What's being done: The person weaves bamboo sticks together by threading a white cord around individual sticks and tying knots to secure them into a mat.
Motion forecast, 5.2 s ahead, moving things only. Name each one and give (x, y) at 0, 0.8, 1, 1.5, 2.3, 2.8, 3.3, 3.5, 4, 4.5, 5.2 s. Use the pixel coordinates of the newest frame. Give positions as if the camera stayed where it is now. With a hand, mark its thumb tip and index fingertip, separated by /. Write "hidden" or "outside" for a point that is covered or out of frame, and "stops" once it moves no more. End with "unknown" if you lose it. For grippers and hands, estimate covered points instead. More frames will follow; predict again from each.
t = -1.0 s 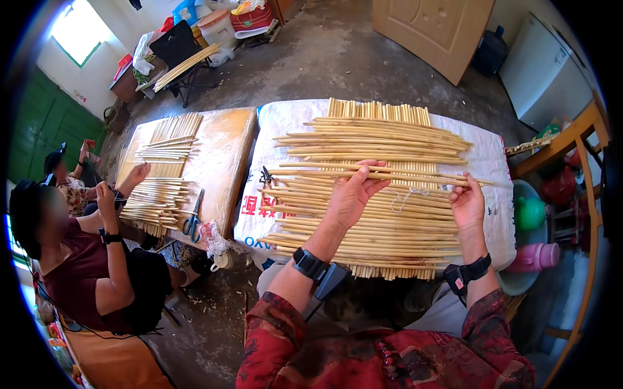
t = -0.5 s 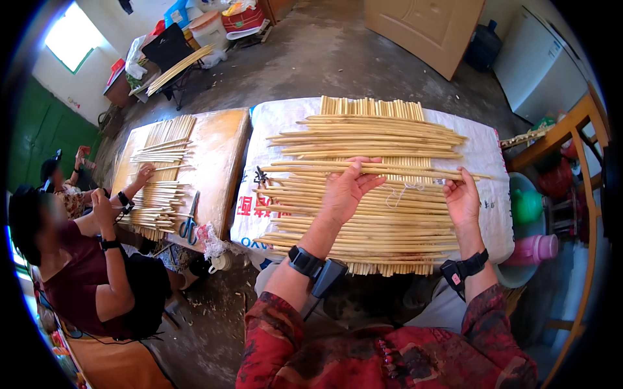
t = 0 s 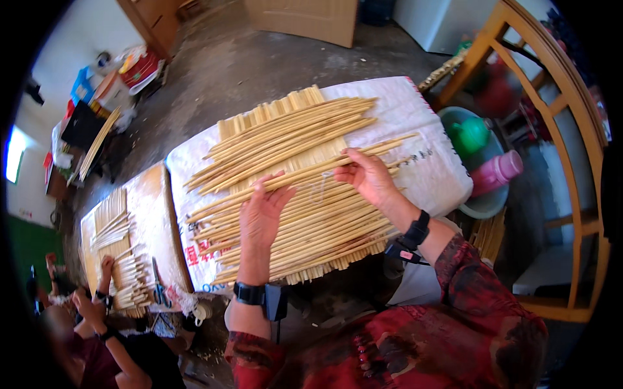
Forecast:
pale bamboo stick: (300, 177) (302, 176) (297, 174) (284, 180) (271, 190) (252, 212) (240, 171) (249, 167) (366, 124) (389, 113) (391, 117)
long yellow bamboo stick: (298, 181) (301, 180) (295, 178) (290, 176) (279, 183) (293, 152) (284, 167) stops
left hand: (258, 185)/(268, 176) (251, 187)/(259, 182) (249, 187)/(254, 180) (252, 184)/(260, 173) (256, 187)/(269, 182) (184, 193)/(203, 187) (194, 190)/(213, 183) (209, 184)/(229, 178) (272, 178)/(283, 175) (285, 189)/(289, 190) (291, 196)/(294, 197)
right hand: (355, 151)/(345, 152) (354, 152)/(344, 155) (345, 158)/(338, 171) (333, 176)/(329, 166) (318, 171)/(319, 170) (338, 143)/(337, 137) (318, 161)/(312, 156) (311, 173)/(304, 169) (371, 128)/(367, 125) (408, 129)/(409, 128) (336, 145)/(333, 141)

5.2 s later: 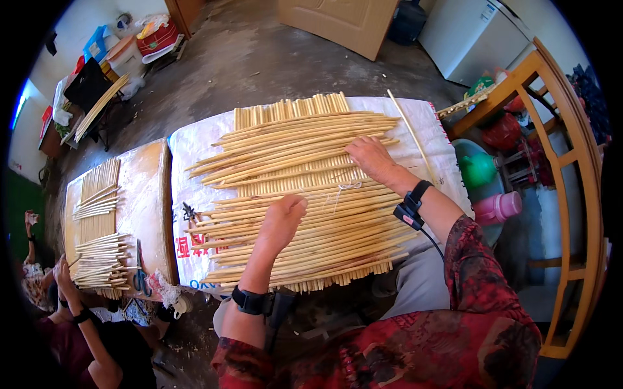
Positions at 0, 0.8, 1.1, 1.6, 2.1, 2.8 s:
long yellow bamboo stick: (300, 172) (300, 172) (303, 173) (287, 154) (257, 201) (338, 187)
long yellow bamboo stick: hidden hidden (304, 168) (295, 147) (272, 183) (324, 178)
left hand: (303, 202)/(303, 203) (304, 202)/(304, 203) (307, 203)/(306, 205) (286, 182)/(290, 177) (253, 179)/(269, 170) (268, 182)/(279, 174)
right hand: (353, 158)/(351, 153) (344, 176)/(335, 163) (344, 168)/(338, 163) (340, 161)/(331, 153) (339, 186)/(335, 193) (379, 168)/(366, 165)

